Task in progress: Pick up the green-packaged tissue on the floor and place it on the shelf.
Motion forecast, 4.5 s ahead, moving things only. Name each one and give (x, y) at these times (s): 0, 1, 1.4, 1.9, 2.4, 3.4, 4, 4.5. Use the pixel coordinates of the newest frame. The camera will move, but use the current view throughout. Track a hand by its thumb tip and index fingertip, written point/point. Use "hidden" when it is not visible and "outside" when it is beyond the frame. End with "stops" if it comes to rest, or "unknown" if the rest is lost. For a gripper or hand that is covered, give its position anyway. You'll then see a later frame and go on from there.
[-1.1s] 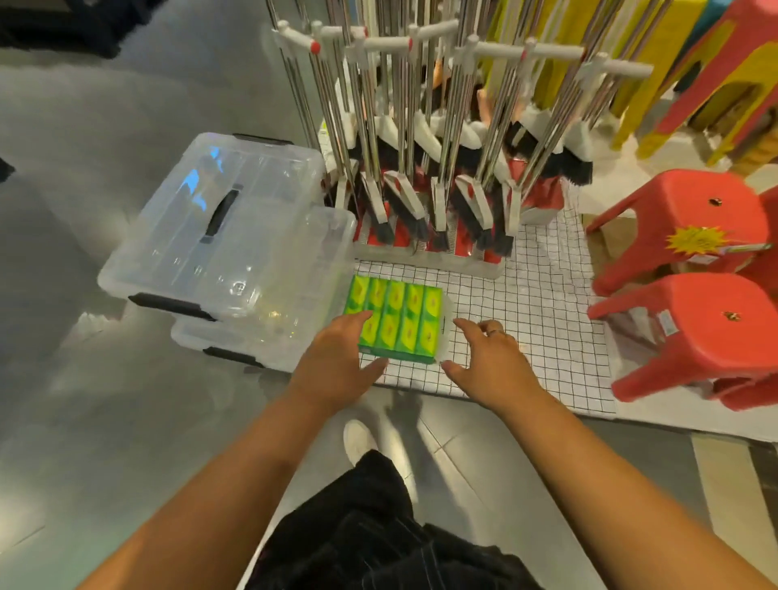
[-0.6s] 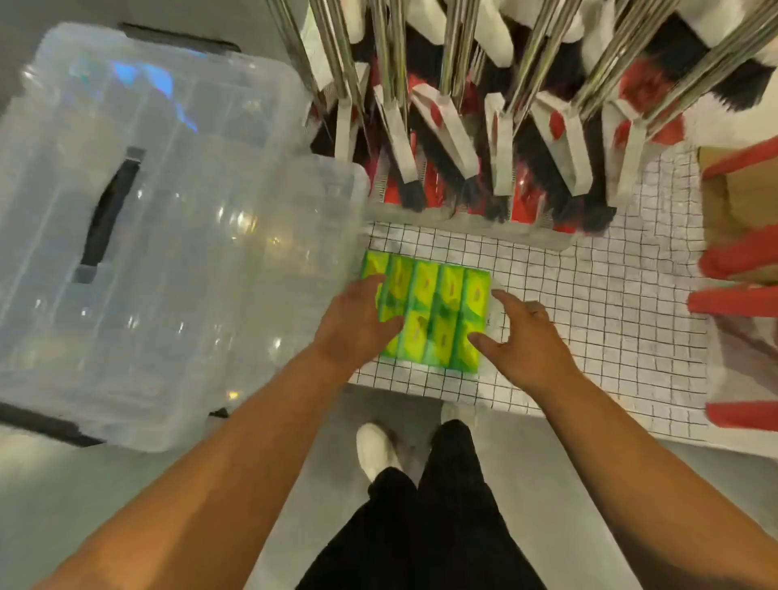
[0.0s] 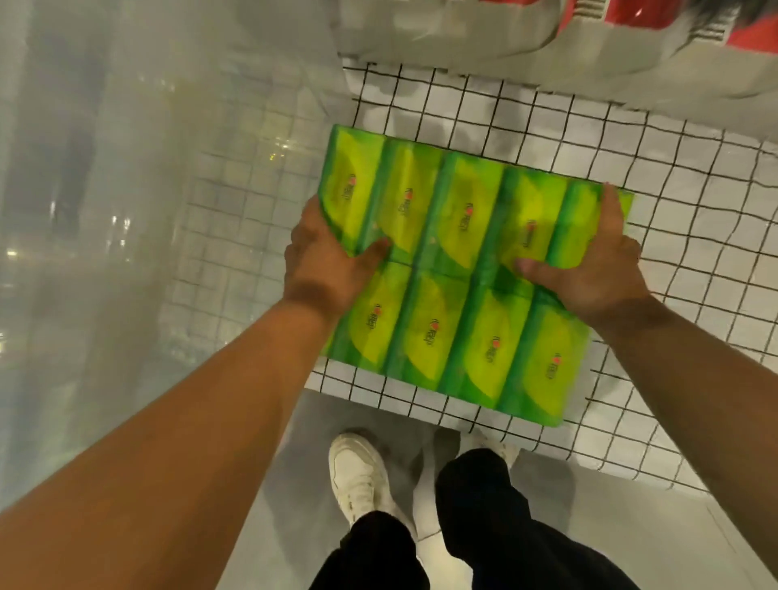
green tissue multipack: (456, 277) (503, 364) (476, 394) hidden hidden hidden hidden hidden
left hand: (389, 238)/(318, 192) (366, 366)/(316, 209) (350, 401)/(383, 247) unknown
right hand: (516, 261)/(613, 182) (630, 496)/(699, 337) (592, 514)/(647, 355) unknown

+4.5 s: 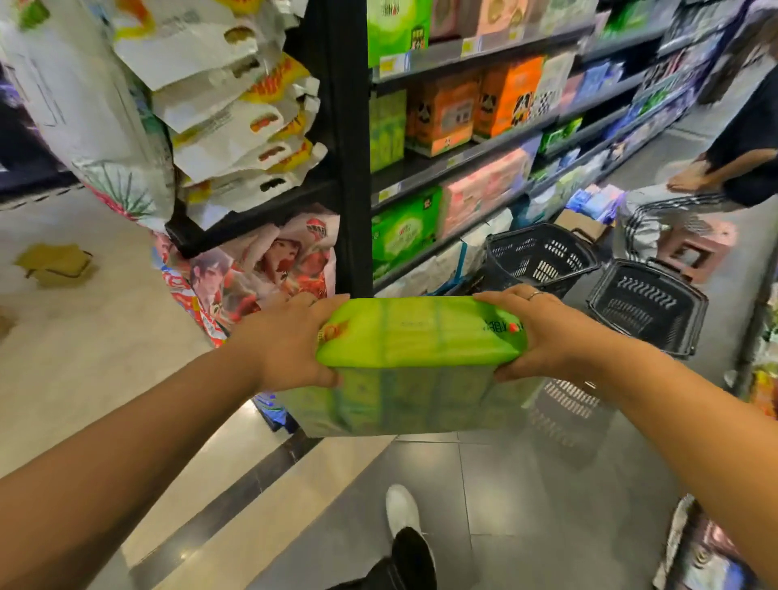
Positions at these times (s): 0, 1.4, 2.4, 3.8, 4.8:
green tissue multipack: (413, 362) (470, 105) (436, 125) (408, 123) (400, 131)
left hand: (342, 377)/(348, 294) (457, 128)/(426, 94) (411, 154)/(402, 120) (403, 150)/(376, 119) (388, 165)/(373, 130)
right hand: (496, 377)/(473, 289) (498, 121)/(477, 82) (459, 139)/(449, 107) (431, 125)/(436, 112) (433, 150)/(418, 132)

